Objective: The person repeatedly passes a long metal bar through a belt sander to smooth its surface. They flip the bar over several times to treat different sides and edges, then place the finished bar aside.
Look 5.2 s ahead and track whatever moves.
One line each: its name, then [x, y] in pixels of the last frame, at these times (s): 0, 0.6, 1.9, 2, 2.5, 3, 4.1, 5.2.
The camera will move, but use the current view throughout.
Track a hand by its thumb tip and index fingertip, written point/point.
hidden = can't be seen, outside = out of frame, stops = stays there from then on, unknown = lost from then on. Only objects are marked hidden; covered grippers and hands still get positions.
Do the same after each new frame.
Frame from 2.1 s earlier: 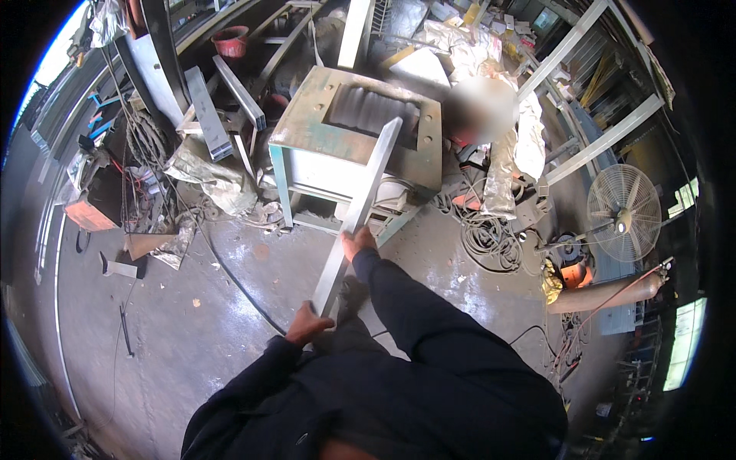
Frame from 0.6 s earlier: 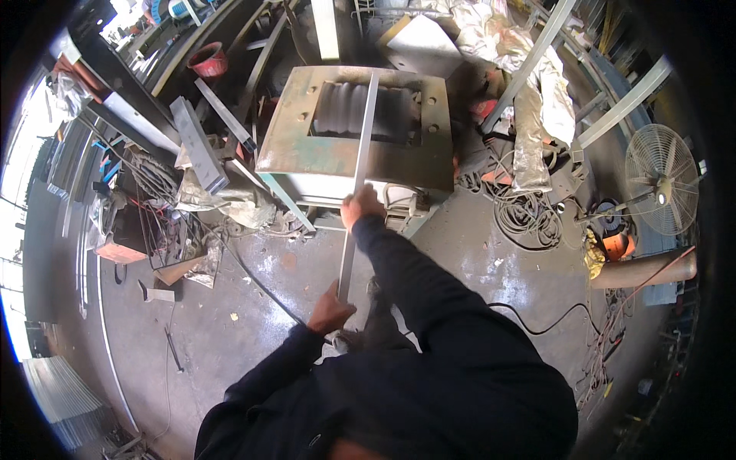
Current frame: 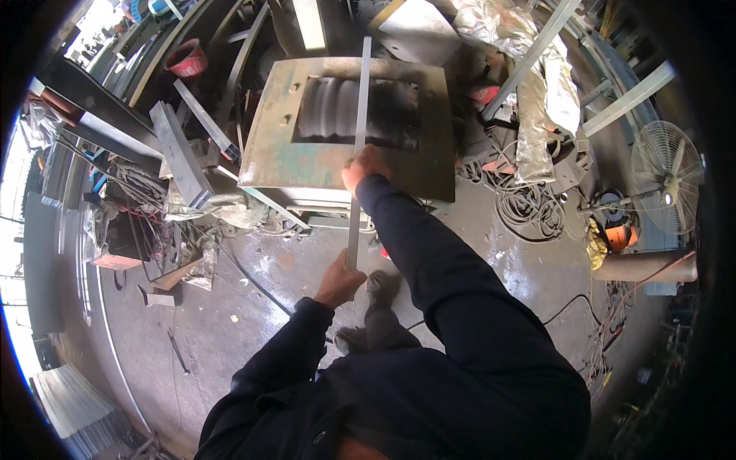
long flat silver metal bar: [360, 149] [357, 197] [334, 236] [336, 230] [313, 201] [285, 195] [358, 207] [353, 185]
left hand: [361, 274]/[355, 259] [354, 321]/[348, 304] [271, 378]/[254, 375] [269, 374]/[256, 375] [273, 357]/[264, 363] [258, 350]/[273, 354] [348, 301]/[346, 303] [342, 269]/[335, 282]
right hand: [350, 161]/[367, 154] [347, 206]/[364, 203] [320, 291]/[302, 284] [319, 295]/[299, 287] [325, 223]/[301, 216] [295, 181]/[288, 167] [340, 185]/[373, 154] [335, 152]/[368, 125]

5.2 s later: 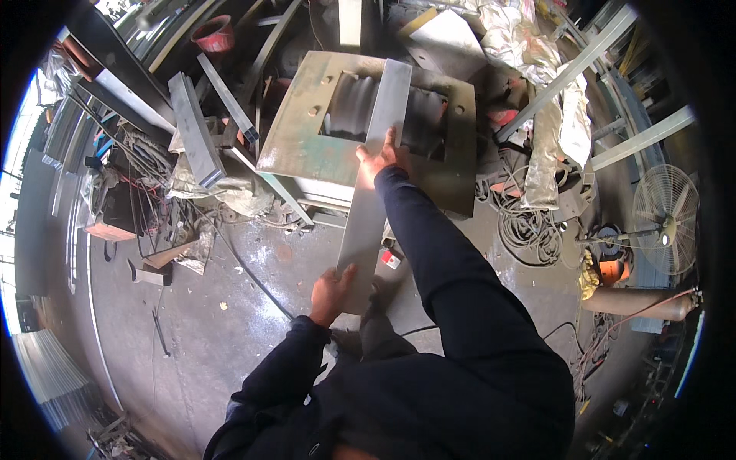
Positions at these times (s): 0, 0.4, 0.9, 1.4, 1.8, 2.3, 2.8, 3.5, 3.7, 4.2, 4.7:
long flat silver metal bar: [374, 186] [356, 208] [352, 219] [375, 202] [376, 192] [361, 217] [333, 255] [239, 207] [217, 191] [202, 136] [202, 127]
left hand: [352, 270]/[341, 282] [333, 297]/[324, 308] [329, 362]/[331, 350] [354, 312]/[331, 304] [348, 278]/[334, 290] [330, 317]/[318, 325] [295, 350]/[297, 354] [256, 298]/[265, 309] [237, 266]/[248, 280] [203, 174]/[211, 190] [229, 173]/[202, 186]
right hand: [359, 151]/[394, 130] [344, 176]/[383, 150] [344, 208]/[364, 186] [381, 175]/[385, 182] [381, 151]/[390, 168] [364, 188]/[372, 201] [343, 238]/[342, 231] [358, 284]/[358, 277] [351, 260]/[351, 252] [311, 233]/[318, 228] [297, 231]/[307, 225]

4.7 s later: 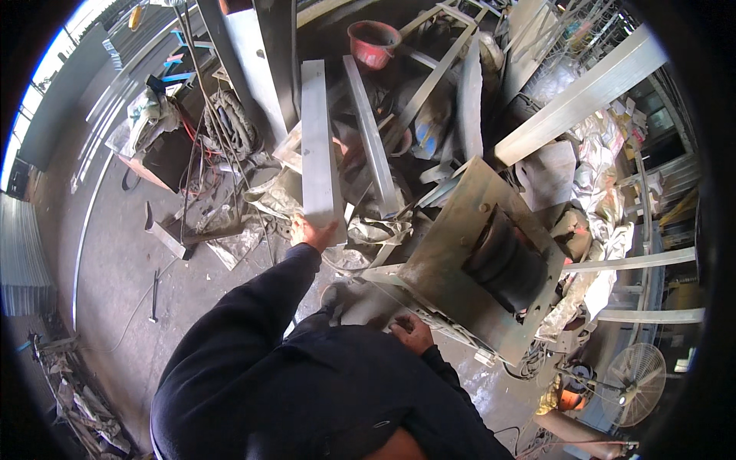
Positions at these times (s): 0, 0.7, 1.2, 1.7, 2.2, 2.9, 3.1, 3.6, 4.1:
long flat silver metal bar: [369, 135] [369, 135] [369, 135] [364, 125] [370, 129] [478, 280] [467, 318] [443, 384] [476, 358]
left hand: [335, 223]/[293, 214] [357, 217]/[324, 188] [384, 203]/[376, 212] [383, 202]/[372, 211] [374, 236]/[366, 216] [351, 367]/[351, 340] [352, 376]/[337, 370] [357, 403]/[353, 392] [398, 393]/[396, 385]
right hand: [392, 325]/[397, 319] [391, 327]/[397, 321] [389, 335]/[395, 334] [390, 327]/[395, 325] [390, 310]/[393, 297] [433, 280]/[440, 267] [428, 297]/[449, 290] [420, 351]/[448, 336] [453, 316]/[477, 301]

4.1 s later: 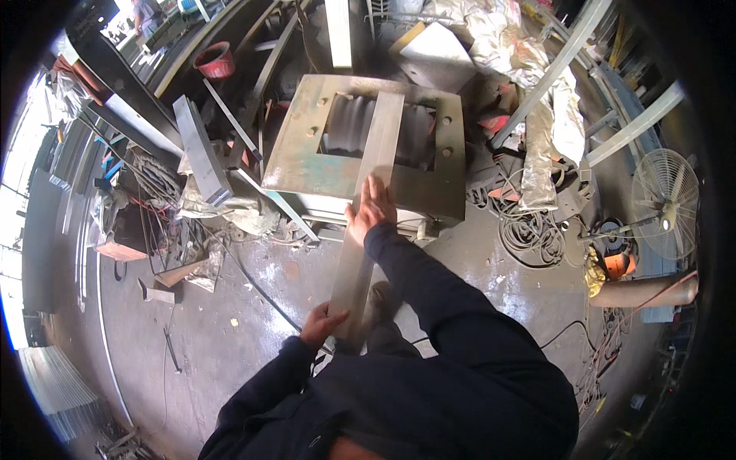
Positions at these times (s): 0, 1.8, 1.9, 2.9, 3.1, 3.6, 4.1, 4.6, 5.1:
long flat silver metal bar: [368, 219] [409, 113] [406, 107] [272, 276] [288, 321] [326, 133] [362, 96] [277, 232] [281, 403]
left hand: [345, 311]/[347, 306] [365, 260]/[368, 260] [367, 253]/[370, 254] [356, 316]/[358, 314] [341, 341]/[344, 338] [359, 274]/[364, 275] [376, 216]/[379, 219] [353, 310]/[355, 309] [330, 358]/[326, 354]
right hand: [349, 203]/[370, 179] [365, 156]/[381, 136] [367, 150]/[383, 131] [365, 212]/[376, 191] [353, 243]/[365, 219] [375, 172]/[381, 150] [385, 126]/[390, 108] [369, 211]/[374, 189] [343, 267]/[359, 249]

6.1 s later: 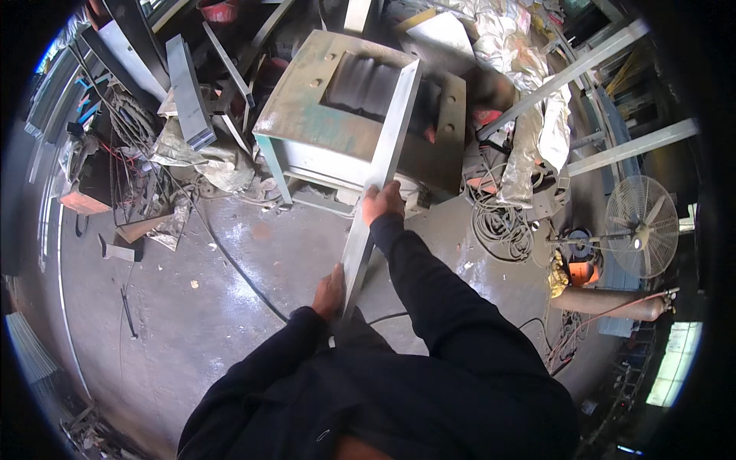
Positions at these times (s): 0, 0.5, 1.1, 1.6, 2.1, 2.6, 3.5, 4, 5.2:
long flat silver metal bar: [378, 187] [390, 163] [375, 225] [393, 185] [413, 145] [395, 191] [384, 141] [392, 125] [346, 226]
left hand: [339, 265]/[343, 280] [354, 234]/[360, 255] [334, 302]/[340, 317] [351, 259]/[358, 277] [381, 211]/[389, 232] [352, 268]/[361, 284] [351, 208]/[362, 228] [364, 188]/[373, 204] [300, 339]/[287, 322]
right hand: [371, 185]/[386, 187] [385, 157]/[399, 155] [362, 231]/[379, 226] [385, 185]/[400, 179] [407, 142]/[424, 135] [382, 199]/[399, 194] [377, 136]/[393, 130] [388, 118]/[403, 114] [316, 239]/[334, 241]

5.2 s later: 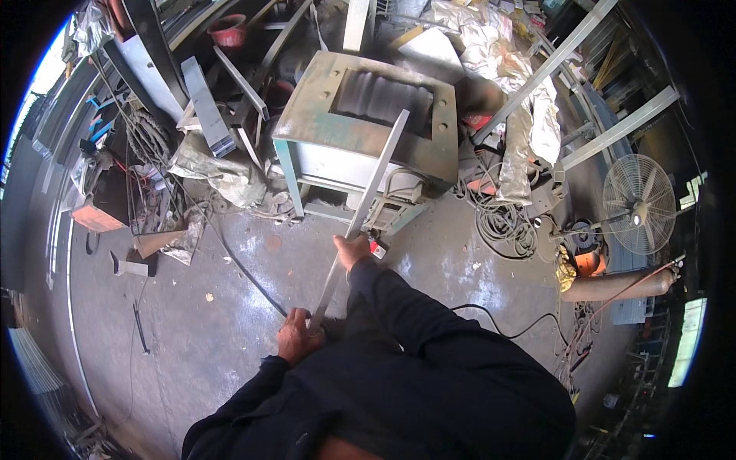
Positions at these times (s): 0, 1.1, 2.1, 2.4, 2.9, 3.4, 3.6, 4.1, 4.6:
long flat silver metal bar: [359, 220] [399, 124] [363, 204] [375, 153] [386, 124] [371, 182] [363, 200] [362, 208] [371, 192]
left hand: [320, 330]/[306, 314] [393, 213]/[380, 206] [341, 328]/[328, 310] [362, 255]/[353, 245] [384, 200]/[377, 198] [356, 287]/[349, 275] [342, 311]/[334, 298] [330, 330]/[333, 317] [343, 297]/[353, 286]
right hand: [331, 234]/[348, 237] [394, 126]/[406, 127] [346, 229]/[362, 226] [363, 161]/[378, 157] [383, 125]/[390, 123] [361, 189]/[375, 186] [352, 212]/[368, 208] [341, 229]/[362, 216] [353, 192]/[373, 169]

